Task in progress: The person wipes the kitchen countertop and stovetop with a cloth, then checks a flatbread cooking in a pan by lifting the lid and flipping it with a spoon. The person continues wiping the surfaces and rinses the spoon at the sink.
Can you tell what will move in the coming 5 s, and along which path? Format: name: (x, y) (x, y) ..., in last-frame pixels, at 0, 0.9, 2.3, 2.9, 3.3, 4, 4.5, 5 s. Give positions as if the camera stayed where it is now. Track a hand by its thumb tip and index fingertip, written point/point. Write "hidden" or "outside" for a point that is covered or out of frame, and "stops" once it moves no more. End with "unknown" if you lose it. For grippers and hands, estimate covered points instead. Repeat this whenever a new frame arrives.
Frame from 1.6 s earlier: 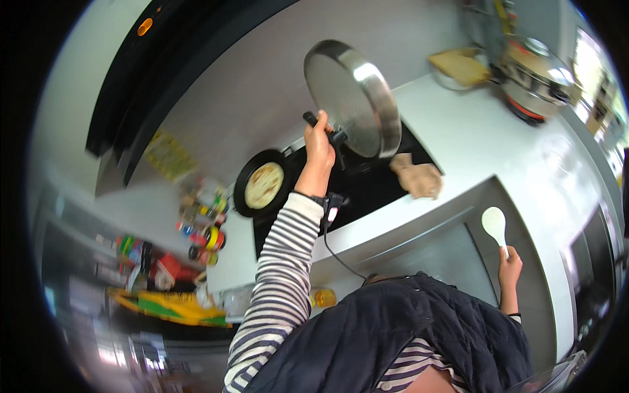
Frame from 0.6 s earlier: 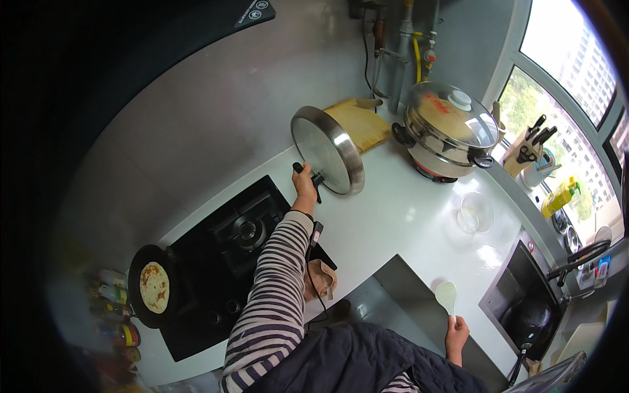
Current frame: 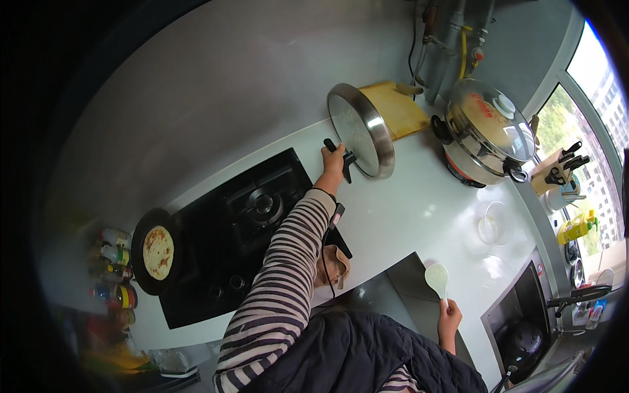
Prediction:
glass pan lid with steel rim and black handle: (361, 132) (368, 140) (357, 149) stops
white plastic rice spoon: (437, 282) (441, 287) (184, 272) (174, 268) (166, 262) (173, 255) stops
round browned flatbread: (158, 253) (158, 253) (158, 253) (158, 253) (156, 247) (145, 237) (138, 235) (160, 253)
left hand: (341, 141)/(336, 146) (350, 156)/(333, 145) (165, 322)/(151, 311) (150, 291)/(142, 280) (165, 270)/(160, 257) (133, 237)/(134, 238) (129, 234)/(130, 234) (143, 264)/(145, 262)
right hand: (443, 302)/(443, 304) (451, 305)/(451, 305) (206, 287)/(196, 277) (183, 269)/(184, 265) (180, 269)/(179, 265) (189, 266)/(187, 258) (193, 271)/(192, 262) (191, 266)/(187, 257)

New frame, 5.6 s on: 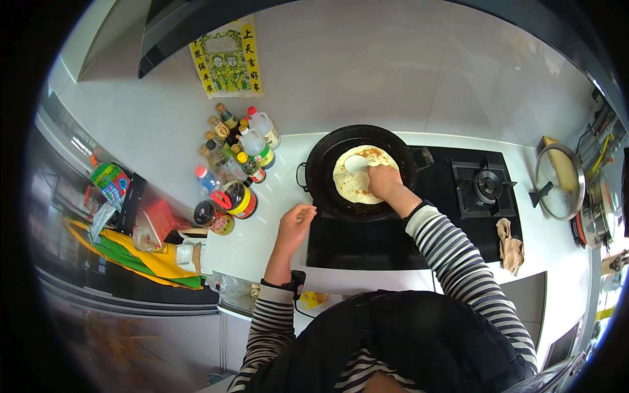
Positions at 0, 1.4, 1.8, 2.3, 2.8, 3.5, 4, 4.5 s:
white plastic rice spoon: (359, 164) (377, 189) (390, 185) (403, 194) (398, 196) (385, 188) (375, 187) (391, 201)
round browned flatbread: (365, 174) (365, 175) (365, 175) (365, 175) (365, 175) (363, 170) (356, 163) (366, 181)
left hand: (313, 211)/(314, 209) (320, 214)/(323, 213) (320, 212)/(322, 211) (323, 205)/(324, 203) (286, 189)/(307, 186) (342, 190)/(339, 180) (365, 195)/(362, 179) (383, 228)/(383, 218)
right hand: (373, 179)/(372, 174) (397, 207)/(397, 202) (412, 201)/(411, 197) (419, 199)/(419, 194) (408, 192)/(410, 188) (387, 194)/(393, 186) (376, 194)/(385, 189) (398, 207)/(403, 204)

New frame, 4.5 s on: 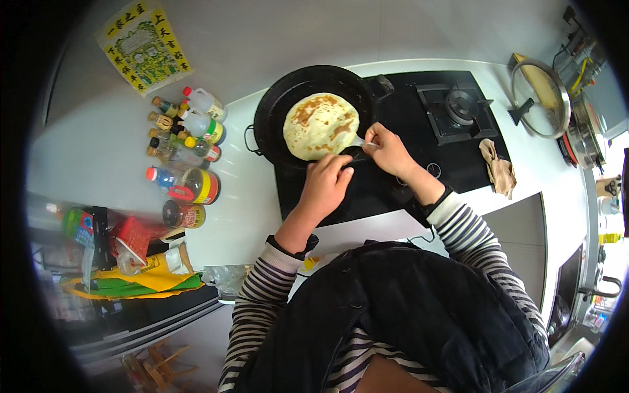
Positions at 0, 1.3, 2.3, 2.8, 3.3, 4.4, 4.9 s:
white plastic rice spoon: (356, 141) (354, 137) (348, 128) (360, 113) (365, 116) (349, 129) (328, 123)
round browned flatbread: (320, 127) (309, 126) (309, 126) (309, 126) (309, 126) (310, 123) (296, 114)
left hand: (352, 173)/(350, 162) (404, 201)/(407, 176) (405, 197)/(407, 175) (409, 185)/(406, 174) (415, 186)/(412, 183) (369, 194)/(374, 190) (318, 165)/(321, 157)
right hand: (365, 146)/(370, 141) (378, 139)/(374, 134) (372, 133)/(367, 127) (387, 125)/(385, 116) (392, 129)/(390, 119) (355, 132)/(358, 124) (325, 123)/(331, 120)

